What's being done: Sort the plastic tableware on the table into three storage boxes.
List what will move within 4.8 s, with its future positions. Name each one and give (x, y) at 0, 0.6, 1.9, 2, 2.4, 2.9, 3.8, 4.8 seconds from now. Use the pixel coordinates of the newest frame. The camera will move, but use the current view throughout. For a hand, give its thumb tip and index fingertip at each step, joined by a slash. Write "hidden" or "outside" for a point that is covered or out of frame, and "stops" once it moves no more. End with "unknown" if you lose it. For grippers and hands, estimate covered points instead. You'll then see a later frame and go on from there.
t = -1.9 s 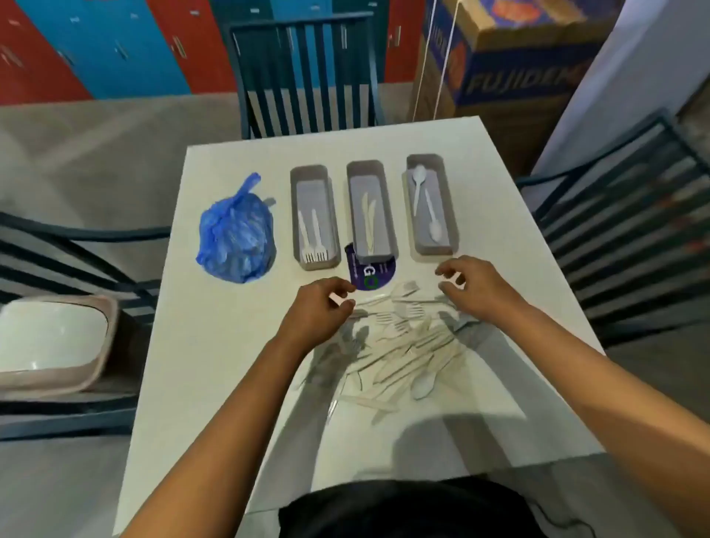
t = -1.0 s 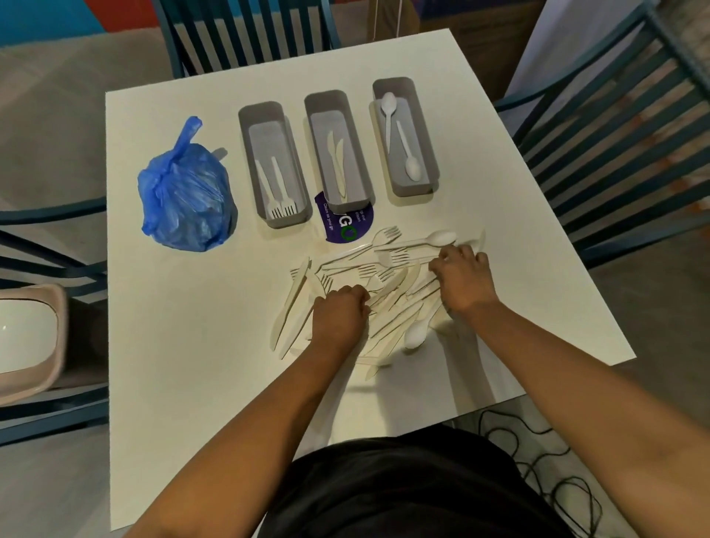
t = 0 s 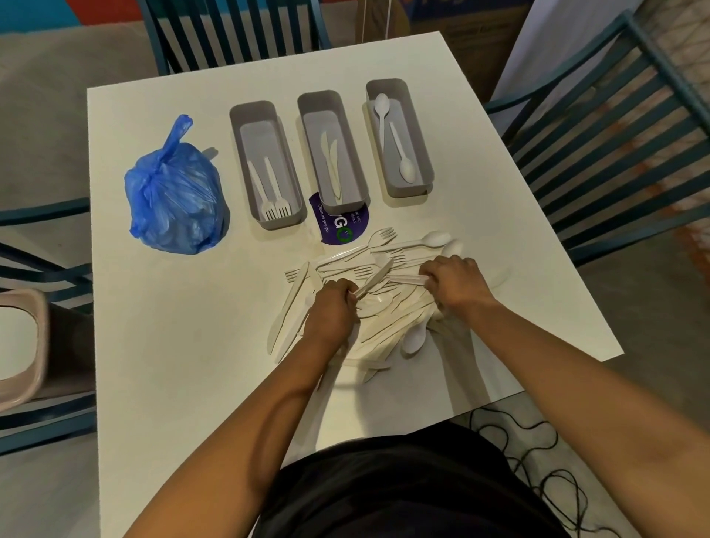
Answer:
cream plastic knife: (373, 281) (377, 279) (332, 155) (329, 152) (329, 147) stops
white plastic spoon: (415, 280) (422, 276) (414, 138) (411, 132) (402, 110) (385, 134) stops
white plastic fork: hidden hidden hidden hidden hidden hidden (342, 263) (335, 225)
white plastic spoon: (419, 242) (419, 242) hidden hidden hidden hidden (416, 244) (411, 174)
left hand: (348, 294)/(354, 291) (354, 290)/(361, 291) (336, 174)/(342, 163) (333, 166)/(338, 158) (335, 153)/(335, 146) (334, 148)/(339, 142) (345, 248)/(344, 244) (342, 225)/(343, 216)
right hand: (428, 275)/(421, 269) (443, 272)/(439, 269) (426, 154)/(422, 152) (422, 148)/(418, 135) (401, 135)/(406, 105) (397, 126)/(396, 123) (439, 242)/(425, 239) (415, 177)/(413, 175)

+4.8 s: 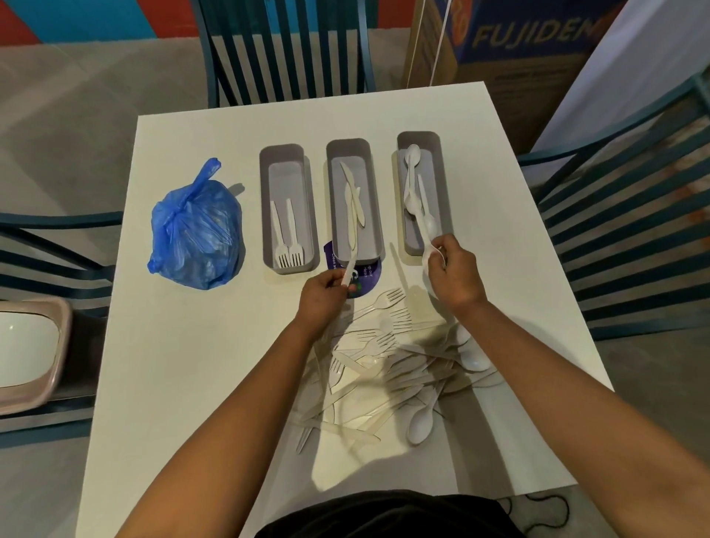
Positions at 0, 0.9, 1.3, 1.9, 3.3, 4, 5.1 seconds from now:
white plastic fork: (348, 272) (311, 237) (285, 212) (299, 209) stops
white plastic spoon: (427, 242) (426, 212) (426, 194) (419, 187) stops
white plastic fork: hidden (370, 307) (370, 307) (370, 307) (352, 285) (342, 276) (339, 276)
white plastic fork: hidden hidden hidden hidden hidden (377, 324) (384, 301)
left hand: (349, 286)/(352, 275) (310, 224)/(316, 219) (288, 223)/(277, 207) (304, 201)/(312, 196) (344, 302)/(349, 300) (336, 308)/(345, 303) (338, 307)/(341, 297)
right hand: (431, 247)/(430, 243) (436, 223)/(433, 209) (432, 198)/(432, 189) (420, 198)/(427, 193) (394, 329)/(383, 312) (389, 318)/(379, 303) (410, 302)/(404, 298)

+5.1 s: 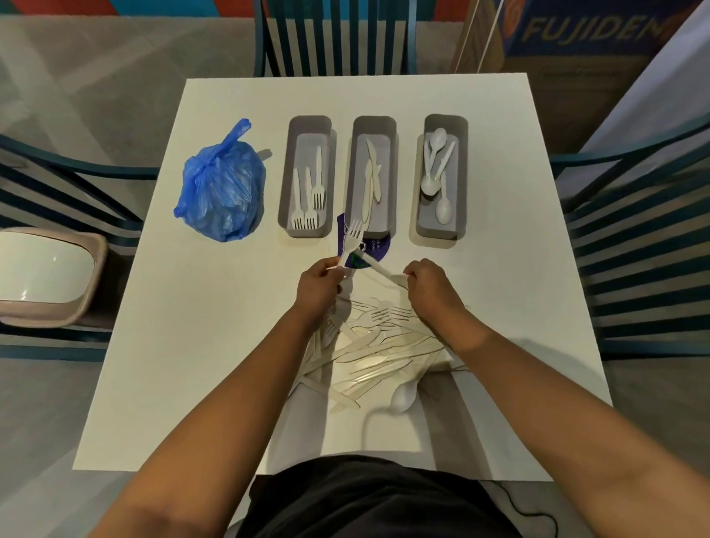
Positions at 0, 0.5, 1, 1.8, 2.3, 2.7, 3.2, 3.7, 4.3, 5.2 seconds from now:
white plastic fork: (348, 246) (310, 213) (304, 194) (309, 179) stops
white plastic fork: (385, 272) (352, 241) (319, 192) (302, 181) (302, 181) (302, 181) (302, 181) (302, 181) (302, 181) hidden
white plastic fork: hidden hidden hidden hidden hidden (359, 320) (370, 326) (375, 328) (367, 270) (301, 206)
white plastic fork: hidden hidden hidden hidden hidden hidden (364, 301) (369, 293) (379, 270) (340, 212)
left hand: (339, 269)/(345, 262) (303, 247)/(298, 224) (290, 218)/(296, 206) (286, 190)/(298, 185) (319, 276)/(334, 277) (355, 323)/(356, 310) (366, 328)/(362, 315) (376, 330)/(374, 310) (370, 268)/(372, 273) (298, 228)/(308, 211)
right hand: (412, 277)/(407, 273) (360, 236)/(361, 245) (326, 192)/(328, 199) (331, 191)/(335, 195) (379, 275)/(375, 280) (397, 311)/(396, 302) (397, 308)/(393, 301) (402, 301)/(398, 302) (404, 288)/(398, 282) (342, 228)/(341, 228)

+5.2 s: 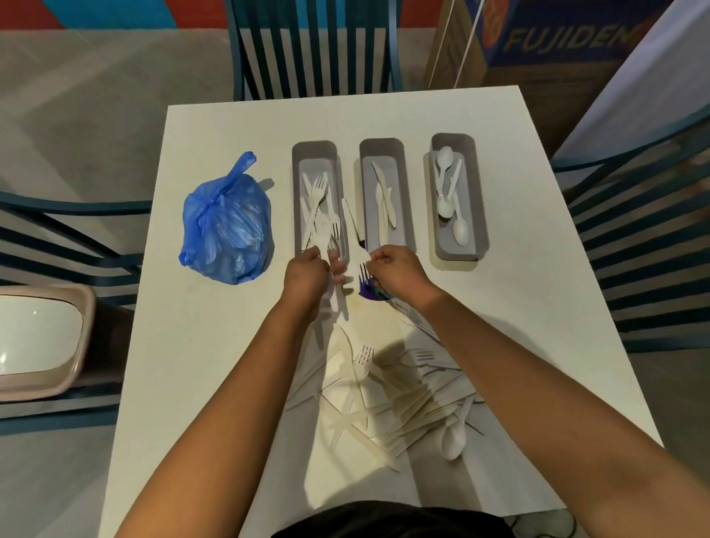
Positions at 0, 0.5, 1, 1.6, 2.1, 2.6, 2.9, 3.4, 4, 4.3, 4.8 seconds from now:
white plastic fork: (324, 244) (313, 213) (317, 193) (320, 210) (320, 210) (320, 210) (320, 210) hidden hidden hidden hidden
white plastic fork: (357, 242) (328, 209) (330, 211) (330, 211) (330, 211) (330, 211) (330, 211) hidden hidden hidden hidden
cream plastic knife: hidden hidden hidden hidden (387, 377) (386, 361) (391, 370) (370, 339) (354, 293) (309, 252) (299, 242)
white plastic fork: (413, 319) (413, 319) (413, 319) (413, 319) (417, 325) (407, 316) (417, 311) (417, 295) (402, 268) (371, 262) (326, 211)
left hand: (323, 268)/(332, 249) (298, 223)/(307, 210) (309, 206)/(316, 201) (344, 294)/(348, 297) (378, 371)/(354, 354) (372, 355)/(370, 336) (394, 373)/(397, 358) (354, 325)/(366, 322) (323, 313)/(333, 309) (308, 295)/(326, 288) (297, 282)/(310, 273)
right hand: (369, 263)/(368, 263) (336, 216)/(335, 221) (351, 249)/(347, 248) (428, 312)/(426, 306) (439, 337)/(439, 328) (432, 327)/(426, 324) (439, 321)/(433, 320) (437, 313)/(430, 313) (413, 290)/(407, 285) (377, 264)/(370, 259) (329, 211)/(331, 200)

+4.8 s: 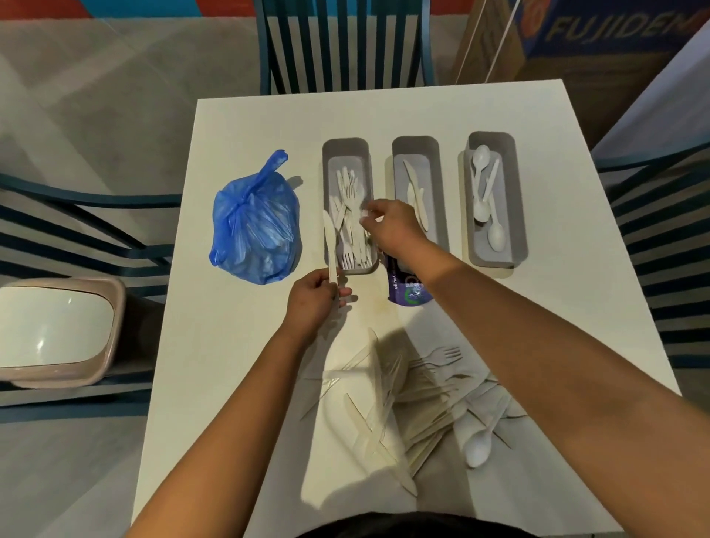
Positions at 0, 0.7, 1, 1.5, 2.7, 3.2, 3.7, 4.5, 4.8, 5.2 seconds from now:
cream plastic knife: (331, 246) (411, 235) (414, 213) stops
cream plastic knife: hidden hidden hidden (398, 395) (398, 361) (402, 344) (398, 299) (335, 267) (348, 262) (406, 244)
white plastic fork: hidden hidden hidden hidden (451, 341) (480, 322) (455, 261) (354, 215) (354, 211) hidden
left hand: (329, 288)/(343, 279) (406, 262)/(404, 246) (418, 233)/(414, 218) (415, 277)/(418, 280) (401, 345)/(419, 346) (406, 343)/(421, 336) (394, 307)/(410, 306) (338, 291)/(333, 276) (348, 277)/(343, 263) (405, 273)/(410, 252)
right hand: (363, 216)/(365, 204) (483, 307)/(485, 292) (487, 309)/(498, 286) (486, 309)/(495, 288) (488, 336)/(463, 321) (529, 325)/(514, 301) (481, 297)/(465, 274) (354, 233)/(352, 210) (389, 267)/(384, 247) (477, 309)/(476, 291)

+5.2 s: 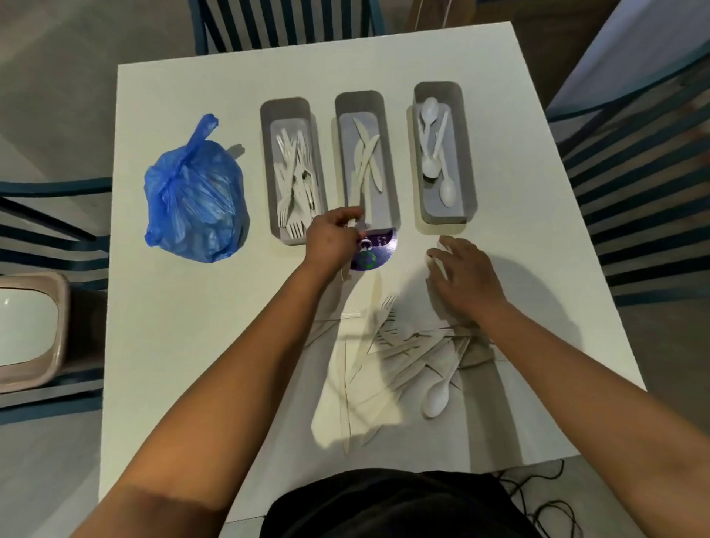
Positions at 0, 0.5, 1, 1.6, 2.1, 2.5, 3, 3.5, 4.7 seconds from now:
cream plastic knife: (355, 205) (366, 160) (367, 178) stops
cream plastic knife: (367, 319) (367, 319) (367, 319) (375, 299) (356, 280) (338, 267) (280, 216) (290, 196) (338, 184)
white plastic fork: (376, 331) (376, 331) (376, 331) (376, 331) (365, 340) (369, 331) (357, 237) (316, 163) (306, 159)
left hand: (355, 235)/(359, 213) (380, 184)/(381, 165) (359, 269)/(367, 265) (365, 317)/(364, 316) (350, 299)/(365, 303) (342, 296)/(352, 293) (281, 253)/(295, 244) (286, 233)/(303, 221) (338, 210)/(344, 195)
right hand: (433, 266)/(432, 248) (436, 279)/(437, 250) (433, 275)/(433, 256) (390, 312)/(378, 299) (387, 319)/(370, 304) (405, 309)/(398, 304) (397, 259)/(388, 247) (344, 189)/(326, 169) (377, 234)/(369, 225)

